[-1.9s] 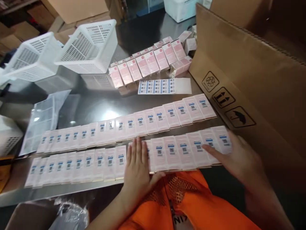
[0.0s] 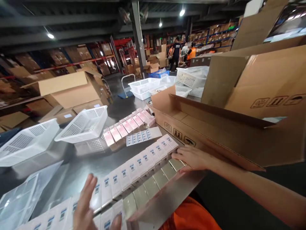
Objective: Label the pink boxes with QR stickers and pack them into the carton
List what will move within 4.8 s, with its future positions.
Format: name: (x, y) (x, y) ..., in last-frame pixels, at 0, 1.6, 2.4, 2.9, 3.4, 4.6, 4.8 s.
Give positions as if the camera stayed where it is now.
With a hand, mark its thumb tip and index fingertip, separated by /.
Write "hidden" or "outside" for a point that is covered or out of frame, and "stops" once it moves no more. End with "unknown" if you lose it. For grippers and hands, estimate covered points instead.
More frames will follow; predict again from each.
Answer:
bunch of pink boxes with gold ends: (173, 166) hidden (167, 125) stops
long brown cardboard carton: (210, 131) (221, 146) (212, 154) (216, 146) (214, 143) (211, 146) (211, 146)
left hand: (119, 191)/(106, 184) (184, 142)/(187, 141) (166, 136)/(170, 135) (165, 138)/(169, 136) stops

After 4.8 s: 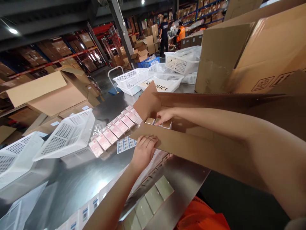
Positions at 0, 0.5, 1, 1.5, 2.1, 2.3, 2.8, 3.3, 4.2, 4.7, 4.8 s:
bunch of pink boxes with gold ends: (159, 123) (161, 123) (160, 122) (160, 120) (154, 119) (156, 119) (152, 115) stops
bunch of pink boxes with gold ends: (150, 203) (150, 203) (150, 203) (150, 203) (150, 203) (150, 203) (150, 203) (150, 203) (150, 203) (141, 210) (140, 212)
long brown cardboard carton: (208, 134) (206, 134) (210, 135) (207, 135) (204, 136) (204, 136) (202, 133) (207, 125) stops
left hand: (154, 144)/(159, 140) (155, 144)/(158, 140) (155, 145)/(158, 140) (154, 145)/(158, 140) (153, 144)/(158, 139) (153, 144)/(158, 140) (154, 143)/(158, 139) (153, 143)/(157, 139) outside outside outside
right hand: (156, 127)/(157, 121) (157, 124)/(152, 114) (168, 126)/(167, 120) (162, 117)/(164, 111) (155, 126)/(161, 124) (158, 120)/(165, 120) (152, 116)/(154, 106) (151, 123)/(154, 102) (165, 220)/(146, 175) outside/(137, 196) (148, 227)/(142, 197)

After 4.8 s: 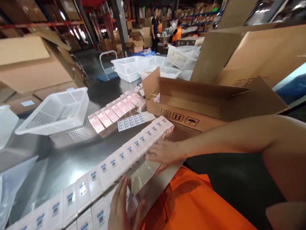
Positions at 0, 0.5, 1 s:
bunch of pink boxes with gold ends: (146, 171) (180, 79) (169, 100)
left hand: (134, 196)/(125, 179) (143, 137)/(144, 122) (156, 111)/(160, 110)
right hand: (156, 176)/(148, 160) (182, 68)/(182, 63) (165, 99)/(162, 95)

